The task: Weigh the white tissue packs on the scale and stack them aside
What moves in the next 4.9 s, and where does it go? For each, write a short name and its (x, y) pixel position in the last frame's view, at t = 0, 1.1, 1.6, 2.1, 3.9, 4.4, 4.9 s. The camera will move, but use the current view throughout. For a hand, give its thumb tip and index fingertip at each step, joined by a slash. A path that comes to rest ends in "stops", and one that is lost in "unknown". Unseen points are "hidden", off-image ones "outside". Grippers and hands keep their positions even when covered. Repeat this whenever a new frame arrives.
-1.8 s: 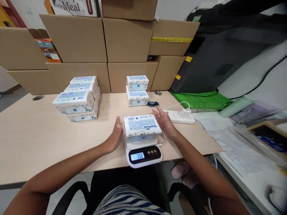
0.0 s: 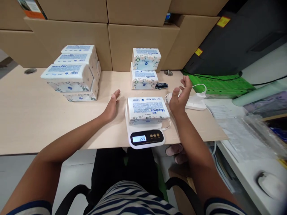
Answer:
white tissue pack: (148, 110) (148, 110) (154, 74) (143, 65) (145, 69) stops
white tissue pack: (67, 77) (67, 77) (67, 77) (67, 77) (67, 77) (78, 80) (146, 105)
left hand: (112, 92)/(120, 89) (113, 102)/(117, 92) (156, 90)/(133, 58) (127, 54)/(140, 56) (30, 81)/(27, 69) (30, 80)/(54, 62) (122, 104)/(124, 92)
right hand: (175, 90)/(184, 75) (172, 89)/(175, 79) (156, 85)/(169, 67) (148, 72)/(151, 62) (111, 90)/(116, 75) (80, 100)/(100, 60) (162, 113)/(160, 96)

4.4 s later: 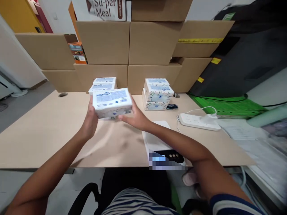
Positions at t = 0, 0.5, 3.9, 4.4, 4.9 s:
white tissue pack: (113, 103) (166, 123) (165, 110) stops
white tissue pack: (105, 113) (105, 113) (105, 113) (137, 114) (169, 126)
left hand: (91, 105)/(100, 92) (146, 122)/(144, 112) (90, 108)/(82, 104) (125, 131)/(120, 108) unknown
right hand: (116, 118)/(129, 89) (183, 132)/(176, 115) (124, 118)/(125, 106) (143, 123)/(146, 100) (193, 122)/(188, 105)

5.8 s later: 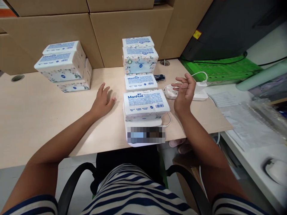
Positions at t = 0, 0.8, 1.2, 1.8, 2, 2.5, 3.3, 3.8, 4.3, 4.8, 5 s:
white tissue pack: (146, 105) (143, 98) (139, 76) stops
white tissue pack: (59, 66) (59, 66) (59, 66) (59, 71) (54, 71) (126, 101) (144, 106) stops
left hand: (116, 100)/(111, 88) (128, 114)/(120, 89) (116, 88)/(113, 77) (31, 71)/(39, 64) (27, 69)/(37, 61) (106, 136)/(95, 98) (117, 131)/(118, 104) (113, 120)/(124, 109) (108, 116)/(110, 104) (106, 110)/(113, 105) (107, 111)/(115, 105)
right hand: (184, 85)/(182, 73) (151, 109)/(152, 91) (146, 86)/(158, 71) (65, 87)/(78, 60) (46, 77)/(66, 51) (129, 131)/(145, 89) (156, 125)/(160, 98) (159, 124)/(160, 112) (160, 120)/(161, 109) (169, 123)/(175, 110) (171, 123)/(177, 109)

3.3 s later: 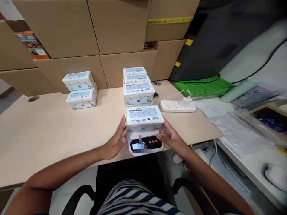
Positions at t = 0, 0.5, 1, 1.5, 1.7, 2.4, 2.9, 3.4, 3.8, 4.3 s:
white tissue pack: (144, 118) (145, 117) (145, 117) (145, 117) (145, 117) (145, 117) (107, 126) (107, 106) (113, 95) (115, 91)
left hand: (123, 139)/(123, 116) (119, 130)/(127, 121) (115, 127)/(115, 117) (113, 122)/(118, 118) (114, 122)/(119, 119) (122, 130)/(121, 116) (96, 140)/(82, 122) (104, 111)/(94, 102) (113, 103)/(106, 94) (112, 97)/(106, 89)
right hand: (155, 133)/(157, 111) (159, 134)/(158, 123) (159, 130)/(159, 120) (168, 133)/(171, 120) (170, 132)/(173, 120) (172, 130)/(172, 119) (119, 134)/(117, 118) (112, 109)/(111, 105) (113, 102)/(113, 98) unknown

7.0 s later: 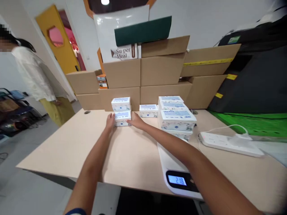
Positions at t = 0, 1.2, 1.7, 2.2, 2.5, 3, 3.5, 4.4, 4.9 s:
white tissue pack: (122, 118) (181, 146) (186, 147) stops
right hand: (123, 124)/(126, 113) (190, 157)/(191, 137) (195, 158)/(197, 139) (209, 158)/(207, 139) (219, 162)/(216, 141) (223, 161)/(227, 144) (242, 156)/(224, 145) (253, 159)/(237, 149) (241, 158)/(229, 149)

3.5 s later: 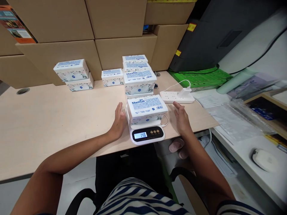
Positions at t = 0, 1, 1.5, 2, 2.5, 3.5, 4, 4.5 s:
white tissue pack: (147, 109) (147, 109) (147, 109) (144, 111) (93, 39) (106, 70) stops
white tissue pack: (72, 70) (72, 70) (72, 70) (72, 70) (72, 70) (72, 70) (72, 70) (55, 48)
left hand: (122, 111)/(121, 101) (124, 120)/(120, 101) unknown
right hand: (181, 106)/(172, 101) (187, 107)/(179, 102) (181, 108)/(175, 103) (160, 112)/(158, 104) (111, 65)/(108, 19) (111, 71)/(108, 59) (66, 86)/(72, 73) (61, 72)/(57, 31)

